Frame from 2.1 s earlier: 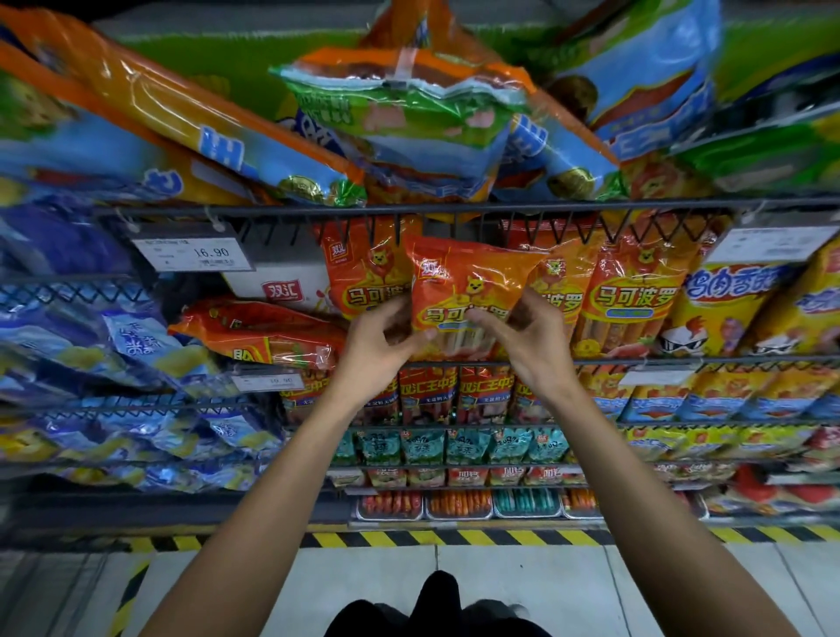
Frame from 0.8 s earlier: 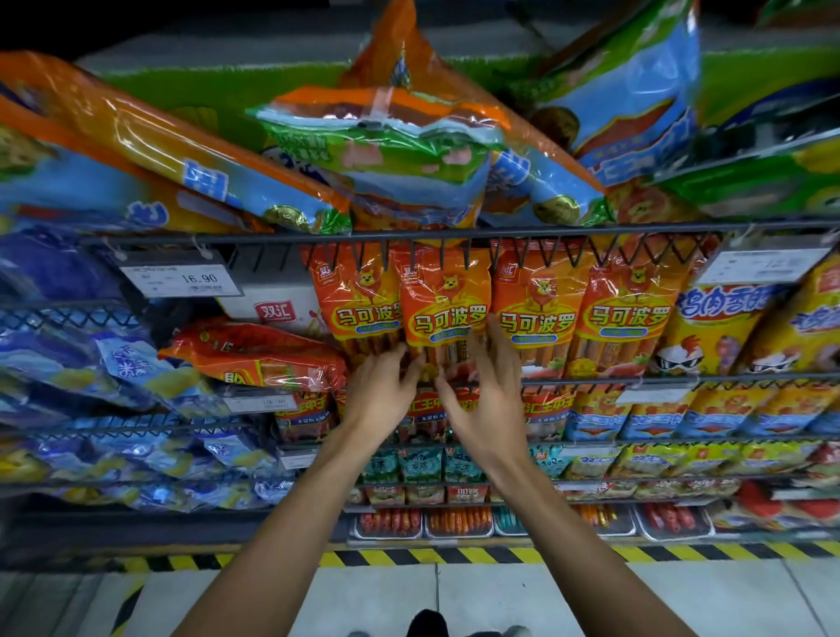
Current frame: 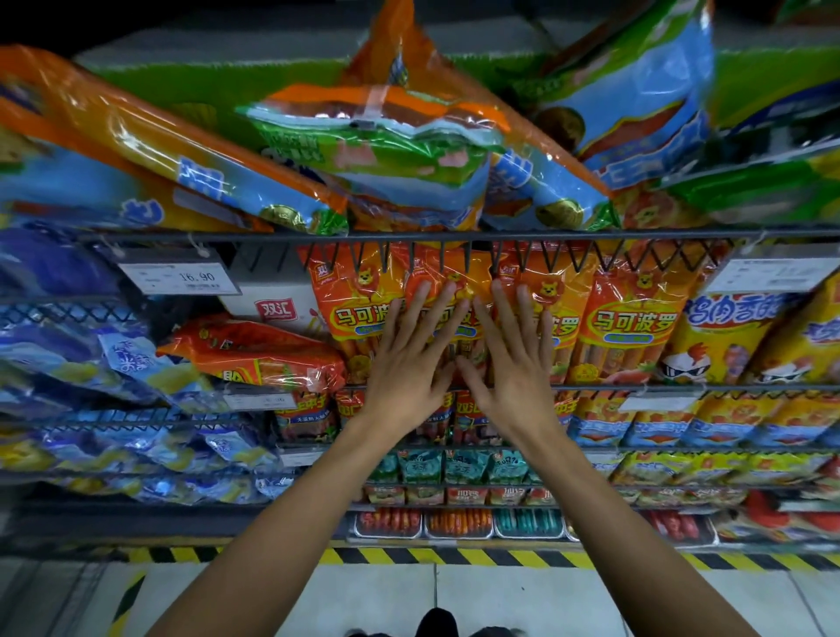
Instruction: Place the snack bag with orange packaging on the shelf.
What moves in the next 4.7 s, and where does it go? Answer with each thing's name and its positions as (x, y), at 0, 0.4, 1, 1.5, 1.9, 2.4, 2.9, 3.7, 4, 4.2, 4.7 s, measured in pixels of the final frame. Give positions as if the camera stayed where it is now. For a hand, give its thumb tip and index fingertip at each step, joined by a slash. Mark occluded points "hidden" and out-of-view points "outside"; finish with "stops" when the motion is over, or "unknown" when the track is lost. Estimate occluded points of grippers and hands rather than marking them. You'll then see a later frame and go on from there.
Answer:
orange-red sausage pack: (256, 355) (256, 355) (256, 355) (256, 355) (256, 355) (254, 352) (268, 357) (233, 405) (247, 429) (255, 429) (265, 436)
left hand: (455, 357)/(458, 297) (419, 372)/(421, 319) (351, 334)/(341, 304) (349, 336)/(350, 310) (346, 338)/(353, 309) (215, 402)/(230, 375) (200, 403)/(194, 374) (206, 417)/(209, 375) (201, 431)/(232, 387) (179, 386)/(215, 349) (214, 388)/(221, 382)
right hand: (463, 348)/(485, 295) (454, 350)/(487, 292) (383, 371)/(393, 324) (386, 366)/(422, 317) (390, 369)/(419, 319) (250, 388)/(252, 329) (270, 384)/(248, 336) (207, 405)/(251, 354) (229, 385)/(236, 368) (248, 381)/(251, 375) (284, 347)/(280, 369)

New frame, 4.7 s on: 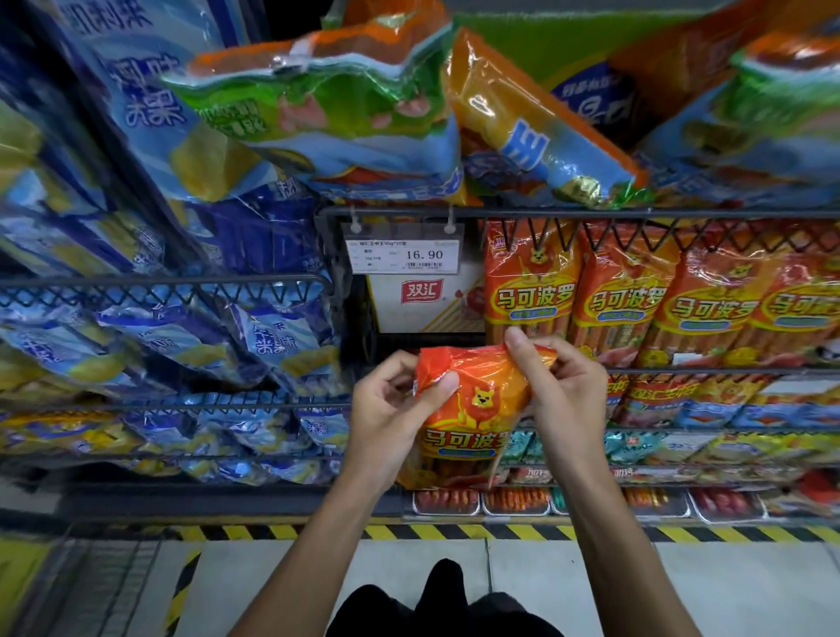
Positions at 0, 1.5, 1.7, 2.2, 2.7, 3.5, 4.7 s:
orange-red sausage pack: (530, 292) (530, 292) (530, 292) (530, 292) (530, 292) (530, 292) (512, 292)
orange-red sausage pack: (470, 420) (440, 310) (434, 317) (430, 305) (423, 290) (416, 296) (415, 297)
left hand: (453, 373)/(446, 365) (418, 349)/(404, 303) (417, 345)/(403, 300) (412, 321)/(396, 293) (399, 301)/(366, 263) (427, 355)/(428, 308) (477, 308)/(466, 279)
right hand: (517, 329)/(506, 353) (441, 333)/(458, 301) (437, 333)/(449, 307) (459, 314)/(469, 295) (450, 295)/(459, 299) (443, 354)/(465, 300) (531, 334)/(556, 297)

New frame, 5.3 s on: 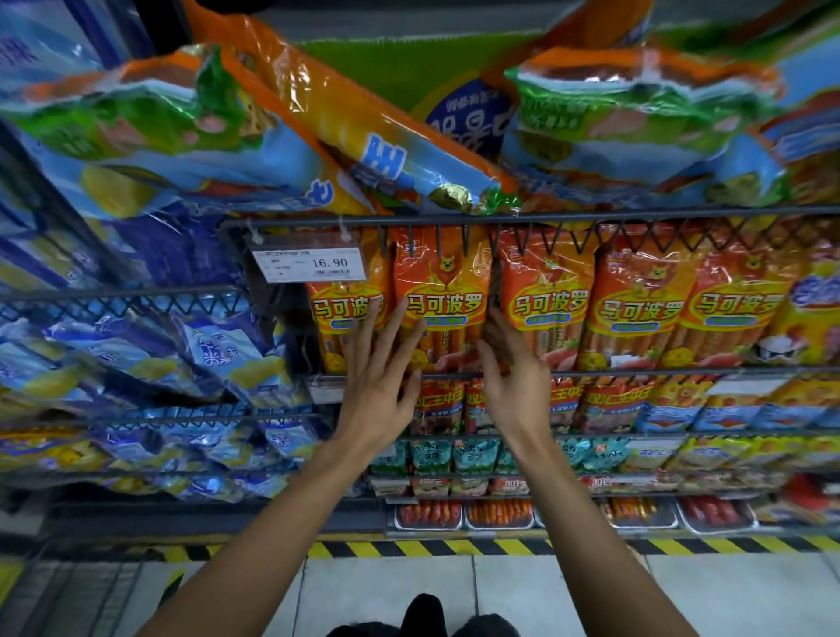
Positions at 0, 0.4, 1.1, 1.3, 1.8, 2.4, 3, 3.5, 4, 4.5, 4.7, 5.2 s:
left hand: (418, 364)/(419, 317) (523, 352)/(504, 301) (509, 314)/(488, 295) (505, 322)/(485, 302) (528, 315)/(528, 259) (529, 321)/(530, 262) (652, 311)/(638, 259) (660, 311)/(663, 263) (653, 336)/(631, 277) (627, 361)/(616, 308) (606, 372)/(604, 314) (572, 380)/(561, 332)
right hand: (488, 339)/(501, 305) (552, 331)/(597, 302) (562, 352)/(578, 315) (554, 357)/(572, 318) (551, 302)/(570, 258) (559, 326)/(584, 273) (648, 302)/(678, 247) (712, 317)/(748, 262) (702, 355)/(720, 303) (655, 366)/(673, 316) (655, 373)/(670, 319) (646, 385)/(665, 332)

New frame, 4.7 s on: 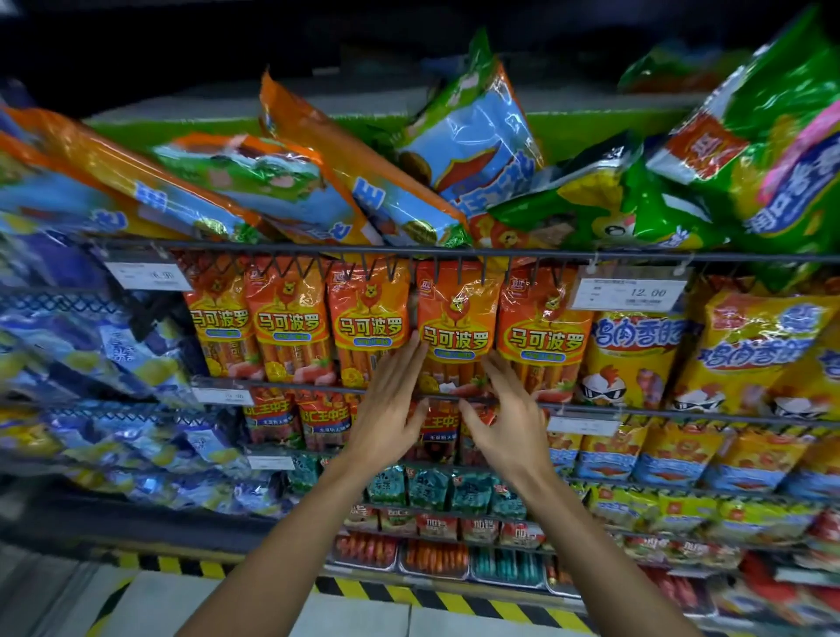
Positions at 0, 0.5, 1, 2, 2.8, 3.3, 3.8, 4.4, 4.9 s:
orange and blue lion snack bag: (59, 190) (59, 190) (59, 190) (59, 190) (59, 190) (57, 191) (88, 188) (109, 180) (14, 154)
orange and blue lion snack bag: (131, 181) (131, 181) (131, 181) (131, 181) (131, 181) (119, 168) (162, 146) (96, 124) (96, 124)
left hand: (431, 395)/(422, 340) (403, 400)/(395, 355) (426, 411)/(429, 366) (426, 399)/(443, 358) outside outside outside (14, 168)/(27, 152) outside
right hand: (459, 397)/(482, 350) (452, 407)/(480, 362) (459, 401)/(478, 363) (501, 407)/(527, 363) (51, 265)/(40, 174) (126, 207)/(132, 137) (172, 159)/(209, 122) (83, 211)/(101, 137) (44, 210)/(93, 132)

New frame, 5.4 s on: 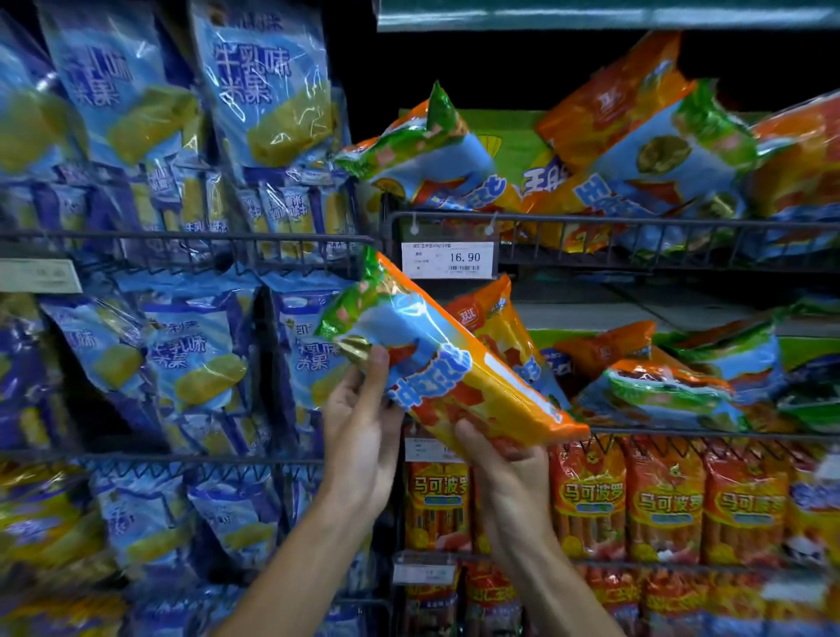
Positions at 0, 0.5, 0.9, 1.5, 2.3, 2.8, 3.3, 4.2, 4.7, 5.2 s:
orange and blue lion snack bag: (440, 368) (478, 378) (431, 407) (394, 369) (450, 359) (443, 357) (446, 355) (436, 350) stops
orange and blue lion snack bag: (505, 344) (505, 344) (505, 344) (492, 352) (537, 354) (534, 347) (534, 347) (532, 350) stops
left hand: (376, 352)/(397, 338) (392, 403)/(380, 332) (421, 421)/(416, 379) (387, 382)/(376, 353) (449, 368)/(441, 336) (420, 377)/(423, 350) (419, 360)/(409, 327) (461, 372)/(463, 327) (465, 358)/(466, 312) (473, 348)/(473, 302)
right hand: (452, 429)/(465, 401) (493, 393)/(511, 341) (514, 350)/(506, 314) (502, 369)/(513, 339) (551, 366)/(584, 332) (469, 402)/(488, 368) (472, 368)/(478, 375) (471, 392)/(483, 341) (511, 394)/(552, 338) (538, 364)/(565, 331)

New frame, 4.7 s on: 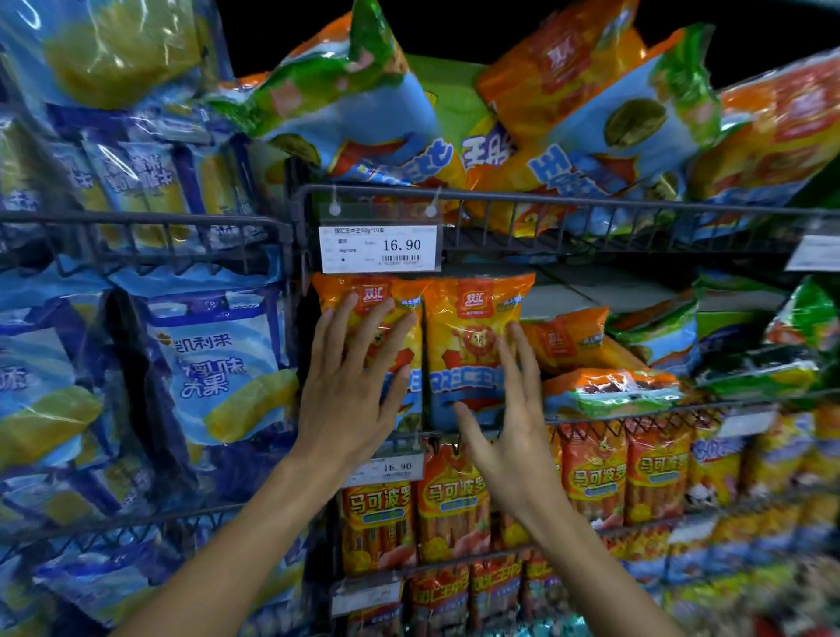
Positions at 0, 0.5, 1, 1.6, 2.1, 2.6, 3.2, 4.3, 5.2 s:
orange and blue lion snack bag: (610, 394) (610, 394) (610, 394) (610, 394) (610, 394) (610, 394) (610, 394) (587, 376) (530, 353)
left hand: (403, 362)/(402, 308) (413, 350)/(408, 295) (408, 368)/(406, 310) (423, 372)/(423, 311) (434, 356)/(429, 296) (413, 349)/(411, 293) (426, 351)/(417, 298) (617, 394)/(571, 358) (572, 365)/(504, 344)
right hand: (458, 399)/(500, 333) (484, 362)/(509, 323) (490, 359)/(506, 303) (491, 362)/(506, 313) (459, 364)/(466, 309) (443, 350)/(452, 296) (454, 367)/(463, 310) (645, 418)/(654, 375) (612, 424)/(614, 367)

